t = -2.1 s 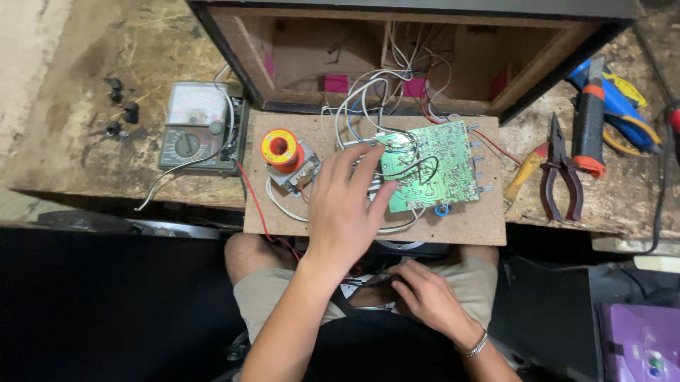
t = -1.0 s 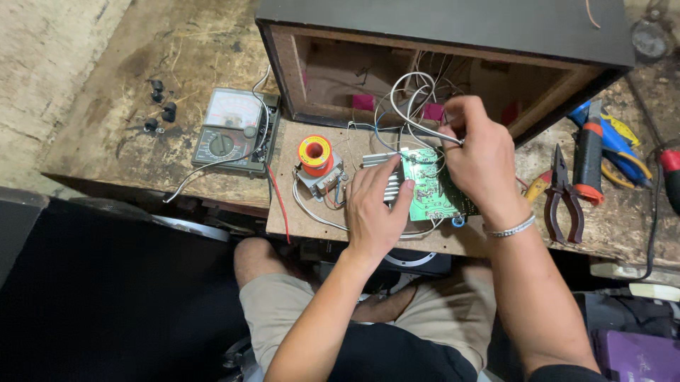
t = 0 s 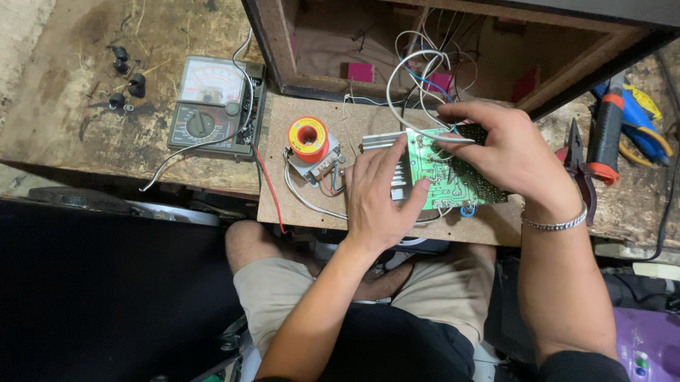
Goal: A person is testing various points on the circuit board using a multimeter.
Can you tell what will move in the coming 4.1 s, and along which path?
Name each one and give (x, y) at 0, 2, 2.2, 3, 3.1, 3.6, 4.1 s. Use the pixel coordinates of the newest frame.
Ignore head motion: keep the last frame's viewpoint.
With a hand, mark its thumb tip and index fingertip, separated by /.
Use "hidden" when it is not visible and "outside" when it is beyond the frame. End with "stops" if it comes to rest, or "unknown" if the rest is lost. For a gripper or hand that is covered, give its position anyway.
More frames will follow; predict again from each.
yellow-handled cutting pliers: (643, 143) (643, 143) (643, 143) (666, 224) (671, 240) (440, 298) (439, 294)
thin copper-colored wire: hidden hidden outside (447, 132) (440, 155) (410, 262) (411, 262)
looped gray cable: (391, 90) (372, 102) stops
right hand: (440, 145)/(439, 114) (601, 166)/(610, 144) (670, 149)/outside outside/(669, 239) (658, 277)/(676, 254) (440, 315)/(423, 296) (435, 308)/(420, 283)

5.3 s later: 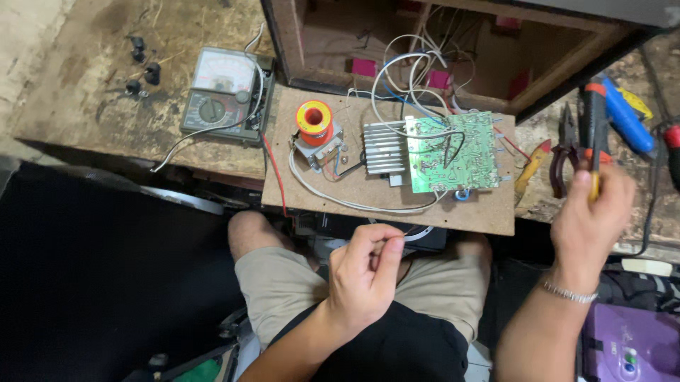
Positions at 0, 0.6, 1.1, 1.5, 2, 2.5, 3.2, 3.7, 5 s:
yellow-handled cutting pliers: (595, 175) (554, 138) stops
thin copper-colored wire: (409, 228) (431, 248) (424, 250) (428, 257) (425, 260) (424, 257) (421, 257) (401, 238) (370, 196)
left hand: (396, 243)/(396, 238) (421, 252)/(422, 250) (415, 252)/(415, 250) (420, 258)/(421, 258) (414, 263)/(415, 263) (415, 261)/(416, 256) (411, 259)/(411, 261) (395, 238)/(387, 243) (336, 233)/(328, 254)
right hand: (582, 176)/(586, 166) (439, 252)/(434, 237) (431, 250)/(430, 242) (432, 257)/(431, 250) (430, 261)/(430, 254) (431, 255)/(429, 250) (429, 253)/(427, 249) (409, 234)/(413, 233) (428, 139)/(428, 153)

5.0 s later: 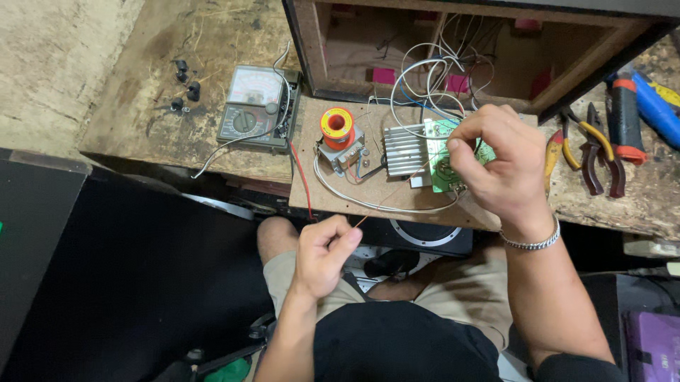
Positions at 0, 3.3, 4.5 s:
orange soldering iron: hidden (497, 222) (466, 225)
thin copper-colored wire: (391, 194) (365, 164) (359, 168)
left hand: (359, 231)/(352, 251) (364, 178)/(359, 177) (354, 175)/(354, 175)
right hand: (443, 139)/(445, 151) (507, 240)/(498, 217) (466, 236)/(452, 219)

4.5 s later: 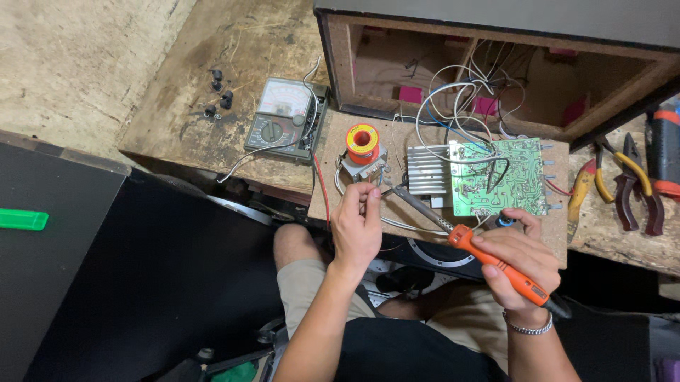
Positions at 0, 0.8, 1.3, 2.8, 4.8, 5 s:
black and orange utility knife: (666, 149) (666, 149) (666, 149) (666, 149) outside outside
thin copper-colored wire: (379, 186) (377, 184) (377, 183) (372, 183) hidden (389, 57)
right hand: (486, 266)/(473, 246) (484, 265)/(471, 245) (481, 263)/(469, 244) (497, 258)/(489, 234) outside outside

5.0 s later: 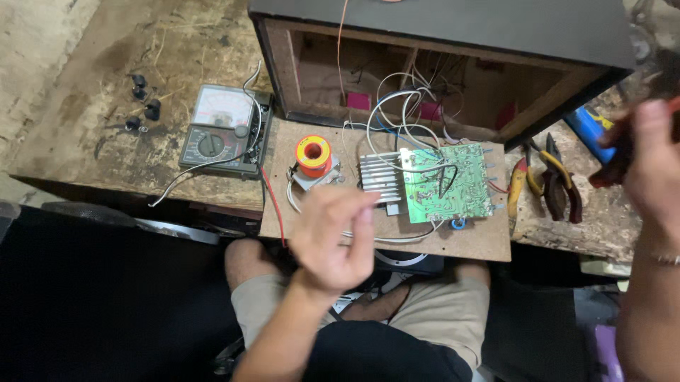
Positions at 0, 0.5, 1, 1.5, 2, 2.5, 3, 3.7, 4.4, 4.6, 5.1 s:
black and orange utility knife: (627, 143) (527, 188) (548, 188) (534, 203) (523, 165) (522, 152) (523, 147) (521, 144) stops
green circuit board with heatsink: (442, 184) (428, 181) stops
left hand: (367, 205)/(378, 192) (428, 228)/(389, 171) (421, 222)/(397, 181) (422, 224)/(399, 185) (421, 225)/(400, 189) stops
right hand: (645, 108)/(616, 129) (443, 193)/(431, 190) (454, 201)/(444, 192) (441, 196)/(437, 194) (422, 212)/(426, 199) (425, 203)/(431, 196) (430, 194)/(433, 196) (426, 195)/(430, 196) (423, 198)/(431, 195) (419, 208)/(432, 198) (426, 196)/(431, 196)

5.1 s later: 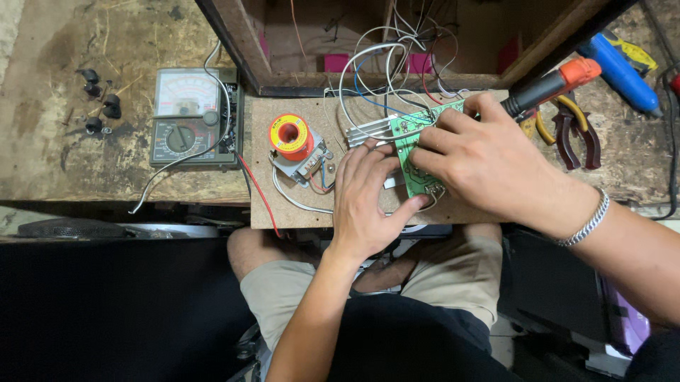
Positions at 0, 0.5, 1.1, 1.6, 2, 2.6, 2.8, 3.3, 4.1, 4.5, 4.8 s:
right hand: (426, 166)/(433, 165) (422, 171)/(433, 167) (420, 179)/(434, 167) (419, 176)/(433, 166) (413, 199)/(435, 167) (424, 166)/(435, 165) (424, 164)/(435, 164) (424, 164)/(434, 165) (424, 169)/(434, 167) (424, 164)/(435, 166) (417, 190)/(434, 169)

